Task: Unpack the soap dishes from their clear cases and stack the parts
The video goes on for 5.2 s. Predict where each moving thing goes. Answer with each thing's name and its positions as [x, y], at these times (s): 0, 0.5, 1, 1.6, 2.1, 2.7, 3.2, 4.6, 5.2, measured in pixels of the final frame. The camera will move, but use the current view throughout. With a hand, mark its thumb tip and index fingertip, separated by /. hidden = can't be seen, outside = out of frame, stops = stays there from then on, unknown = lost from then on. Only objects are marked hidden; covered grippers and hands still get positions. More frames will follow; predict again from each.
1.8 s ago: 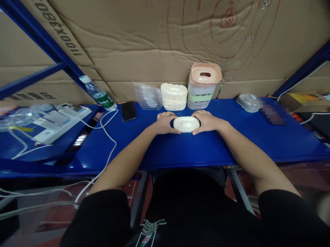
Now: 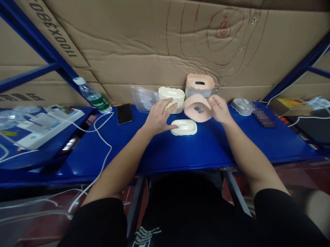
pink slotted soap dish: [198, 109] [191, 123] [182, 118] [185, 124] [184, 126] stops
clear plastic lid: hidden hidden hidden hidden hidden hidden [147, 91] [184, 120] [183, 122]
left hand: [180, 128]/[178, 106] [187, 134]/[184, 109] [180, 127]/[174, 108] [177, 133]/[179, 118] [175, 135]/[178, 121] [166, 106]/[163, 100] [150, 87]/[146, 88] [182, 132]/[179, 106] [182, 132]/[179, 113]
right hand: [210, 98]/[207, 104] [194, 109]/[192, 110] [189, 128]/[185, 107] [193, 133]/[185, 117] [193, 136]/[184, 118] [192, 136]/[184, 115] [190, 133]/[184, 113] [186, 129]/[183, 104] [185, 131]/[182, 111]

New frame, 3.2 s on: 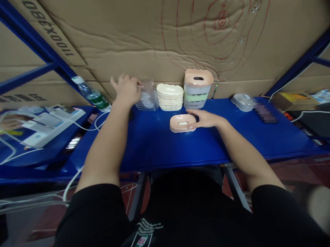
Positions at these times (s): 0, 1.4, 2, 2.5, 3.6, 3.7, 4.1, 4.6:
pink slotted soap dish: [183, 123] [183, 124] [183, 124] [183, 124] [184, 124] [186, 123] [207, 117] [227, 105]
clear plastic lid: [145, 88] [183, 117] [182, 119] [182, 120] [183, 119] [185, 119] [207, 113] [226, 102]
left hand: [147, 84]/[143, 85] [180, 129]/[178, 103] [180, 129]/[178, 110] [179, 132]/[180, 113] [179, 133]/[182, 113] [179, 133]/[181, 111] [178, 131]/[179, 115] [179, 131]/[179, 117]
right hand: [189, 130]/[183, 110] [184, 126]/[181, 101] [184, 128]/[181, 108] [184, 129]/[180, 112] [183, 127]/[178, 121] [185, 127]/[181, 120] [205, 118]/[204, 112] [226, 103]/[225, 101]

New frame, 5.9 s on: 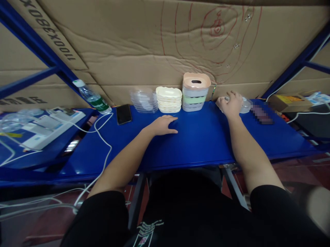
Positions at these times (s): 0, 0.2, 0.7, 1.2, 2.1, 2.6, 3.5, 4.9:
cream soap dish tray: [169, 93] [169, 93] [169, 93] [169, 92] [179, 123] [181, 125] [182, 126] [183, 131]
pink slotted soap dish: [196, 81] [196, 81] [196, 81] [196, 81] [196, 81] [196, 81] [195, 70] [183, 120]
left hand: [177, 132]/[177, 118] [176, 130]/[177, 118] [165, 102]/[165, 93] [166, 98]/[168, 97] [180, 130]/[179, 117] [179, 135]/[180, 121] [179, 138]/[181, 118] [182, 129]/[178, 113]
right hand: [222, 99]/[225, 93] [219, 99]/[220, 93] [214, 100]/[215, 95] [212, 99]/[211, 95] [181, 134]/[177, 115] [183, 132]/[179, 114] [195, 82]/[193, 80] [186, 130]/[182, 111]

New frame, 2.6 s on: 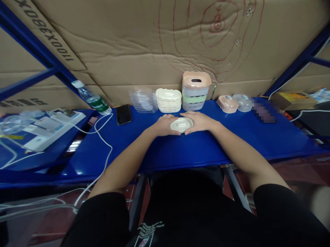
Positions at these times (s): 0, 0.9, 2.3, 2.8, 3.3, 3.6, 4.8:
pink slotted soap dish: [196, 80] [195, 69] [183, 120] [181, 125] stops
left hand: [180, 135]/[180, 120] [179, 138]/[181, 118] [182, 129]/[178, 112] [177, 134]/[178, 117] [175, 129]/[176, 116] [151, 99]/[146, 93] [145, 99]/[144, 98]
right hand: [183, 132]/[179, 114] [195, 80]/[193, 79] [186, 129]/[182, 111] [186, 135]/[181, 116] [185, 136]/[180, 115] [184, 136]/[179, 117] [184, 136]/[179, 118]

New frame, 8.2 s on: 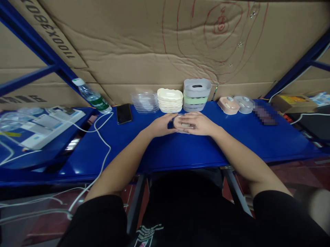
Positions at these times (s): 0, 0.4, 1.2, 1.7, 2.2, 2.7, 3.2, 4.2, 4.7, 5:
pink slotted soap dish: [183, 124] [216, 120] [253, 123] [256, 122] stops
clear plastic lid: [183, 120] [217, 115] [254, 119] [257, 118] stops
cream soap dish tray: [170, 94] [170, 94] [170, 94] [170, 94] [170, 94] [169, 95] [172, 85] [184, 131] [181, 135] [181, 135]
left hand: [177, 132]/[179, 115] [176, 129]/[177, 118] [176, 128]/[177, 119] [174, 124]/[175, 117] [149, 103]/[140, 93] [163, 101]/[163, 98] [162, 99]/[161, 97] [178, 125]/[178, 122] [178, 125]/[179, 121] [181, 123]/[181, 118]
right hand: [184, 130]/[177, 123] [216, 120]/[214, 115] [252, 116]/[254, 111] unknown

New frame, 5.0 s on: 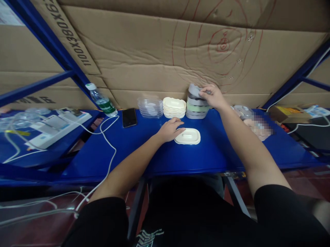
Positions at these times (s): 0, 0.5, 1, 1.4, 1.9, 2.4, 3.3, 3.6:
grey slotted soap dish: [197, 91] [194, 126] [189, 128] [188, 132] [187, 135] [186, 132] stops
clear plastic lid: [151, 104] [151, 104] [151, 104] [151, 104] [151, 104] [151, 104] [150, 97] [150, 88]
left hand: [184, 128]/[184, 124] [189, 137]/[191, 122] [191, 137]/[184, 117] [184, 143]/[186, 123] [179, 145]/[185, 128] [181, 142]/[183, 124] [148, 106]/[147, 104] [151, 102]/[150, 101]
right hand: [198, 93]/[198, 93] [194, 114]/[196, 119] [191, 140]/[185, 119] [194, 144]/[183, 123] [192, 146]/[181, 124] [190, 144]/[182, 125] [188, 145]/[182, 125] [186, 139]/[183, 112]

